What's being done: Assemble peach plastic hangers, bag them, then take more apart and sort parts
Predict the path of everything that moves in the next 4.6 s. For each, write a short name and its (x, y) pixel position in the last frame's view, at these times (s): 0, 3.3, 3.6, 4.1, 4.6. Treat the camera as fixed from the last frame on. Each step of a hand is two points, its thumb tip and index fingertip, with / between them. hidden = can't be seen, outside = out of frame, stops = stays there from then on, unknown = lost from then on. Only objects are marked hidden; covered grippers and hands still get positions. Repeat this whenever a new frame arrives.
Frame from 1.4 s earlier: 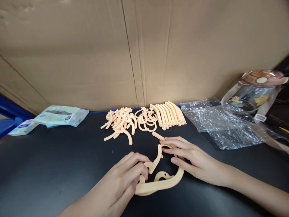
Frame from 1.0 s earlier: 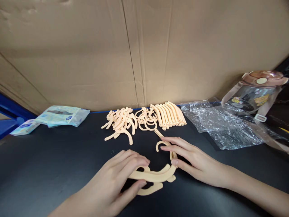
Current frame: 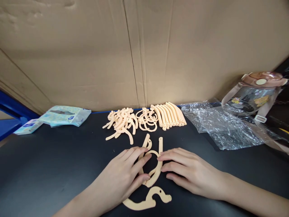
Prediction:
peach folding plastic hanger: (154, 169) (137, 169) (147, 164) (148, 168) (136, 158)
peach curved hanger clip: (149, 201) (149, 201) (180, 193) (176, 164) (176, 167)
left hand: (147, 171)/(152, 156) (150, 212)/(156, 195) (157, 176)/(161, 156) (152, 178)/(150, 179) (153, 184)/(156, 184)
right hand: (168, 176)/(162, 174) (207, 172)/(195, 161) (174, 184)/(178, 184) (176, 169)/(168, 165) (172, 171)/(171, 170)

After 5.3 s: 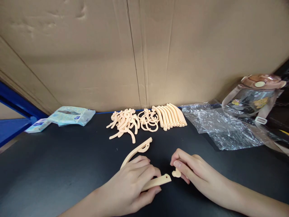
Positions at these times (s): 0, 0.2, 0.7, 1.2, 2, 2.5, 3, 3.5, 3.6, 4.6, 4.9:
peach folding plastic hanger: (138, 158) (138, 158) (146, 164) (149, 163) (138, 156) (137, 157) (137, 156) (137, 156) (138, 156) (157, 188) (154, 181)
peach curved hanger clip: (177, 172) (179, 162) (175, 160) (175, 164) (185, 176) (177, 173) (177, 172) (176, 181) (177, 187) (180, 183) (172, 164)
left hand: (156, 186)/(160, 185) (157, 186)/(164, 184) (161, 187)/(164, 182) (161, 185)/(164, 182) (158, 184)/(162, 185) (160, 187)/(161, 185) (159, 183)/(160, 185) (160, 186)/(157, 189) (160, 188)/(157, 191) (159, 180)/(165, 170) (147, 162)/(153, 153)
right hand: (173, 159)/(175, 171) (173, 163)/(173, 165) (179, 161)/(176, 168) (177, 168)/(169, 163) (172, 189)/(169, 176) (173, 175)/(170, 170) (178, 176)/(168, 172) (178, 189)/(168, 175) (178, 191)/(168, 176) (182, 185)/(177, 187) (184, 171)/(175, 178)

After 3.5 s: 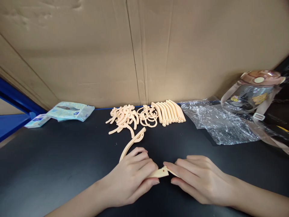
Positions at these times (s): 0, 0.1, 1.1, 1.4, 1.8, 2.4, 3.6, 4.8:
peach folding plastic hanger: (135, 149) (136, 150) (154, 180) (152, 173) (153, 178) (170, 166) (166, 167) (166, 165)
peach curved hanger clip: (173, 172) (174, 179) (177, 175) (169, 157) (170, 172) (173, 147) hidden hidden
left hand: (157, 177)/(154, 181) (157, 179)/(154, 182) (156, 172)/(162, 162) (145, 155)/(151, 147) (137, 150)/(149, 150) (146, 161)/(156, 154) (164, 182)/(161, 152) (163, 178)/(161, 148)
right hand: (175, 180)/(165, 167) (174, 182)/(165, 169) (179, 176)/(174, 178) (182, 164)/(173, 171) (176, 192)/(167, 175) (180, 146)/(175, 144) (176, 186)/(168, 153) (172, 157)/(166, 146)

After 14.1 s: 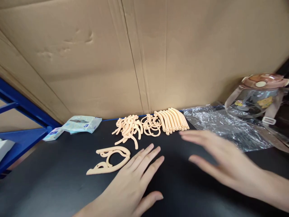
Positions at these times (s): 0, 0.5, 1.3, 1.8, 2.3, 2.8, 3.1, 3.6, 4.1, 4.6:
peach curved hanger clip: hidden hidden (118, 130) (118, 128) (142, 129) (168, 159) (169, 162) (172, 171) stops
left hand: (157, 194)/(164, 162) (161, 182)/(166, 156) (123, 130)/(118, 130) (119, 129)/(115, 137) (133, 141)/(132, 144) (148, 166)/(147, 165) (152, 169)/(148, 170) (155, 177)/(150, 176) (153, 177)/(154, 170) (150, 170)/(152, 168)
right hand: (195, 165)/(183, 144) (185, 175)/(170, 155) (188, 168)/(175, 158) (187, 168)/(175, 158) (187, 169)/(174, 152) (191, 162)/(179, 142) (191, 163)/(179, 147) (187, 164)/(182, 164) (185, 165)/(180, 165) (188, 161)/(179, 157)

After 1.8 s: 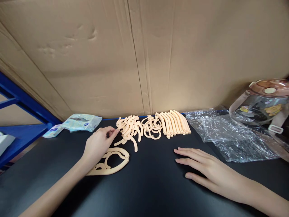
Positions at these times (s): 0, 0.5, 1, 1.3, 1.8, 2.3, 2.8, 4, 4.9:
peach curved hanger clip: (117, 128) (142, 131) (167, 165) (169, 167) (170, 177) stops
peach plastic hanger hook: hidden hidden hidden hidden hidden hidden hidden (151, 122) (164, 159)
left hand: (119, 130)/(115, 138) (133, 144)/(131, 147) (147, 172)/(146, 171) (151, 175)/(147, 175) (154, 183)/(148, 182) (152, 183)/(152, 176) (149, 176)/(151, 174) (127, 139)/(131, 135) (130, 129)/(127, 131)
right hand: (187, 175)/(174, 163) (187, 176)/(174, 157) (192, 170)/(180, 149) (191, 171)/(179, 154) (187, 171)/(182, 171) (185, 172)/(179, 172) (189, 169)/(179, 163) (153, 119)/(153, 125) (175, 160)/(175, 162)

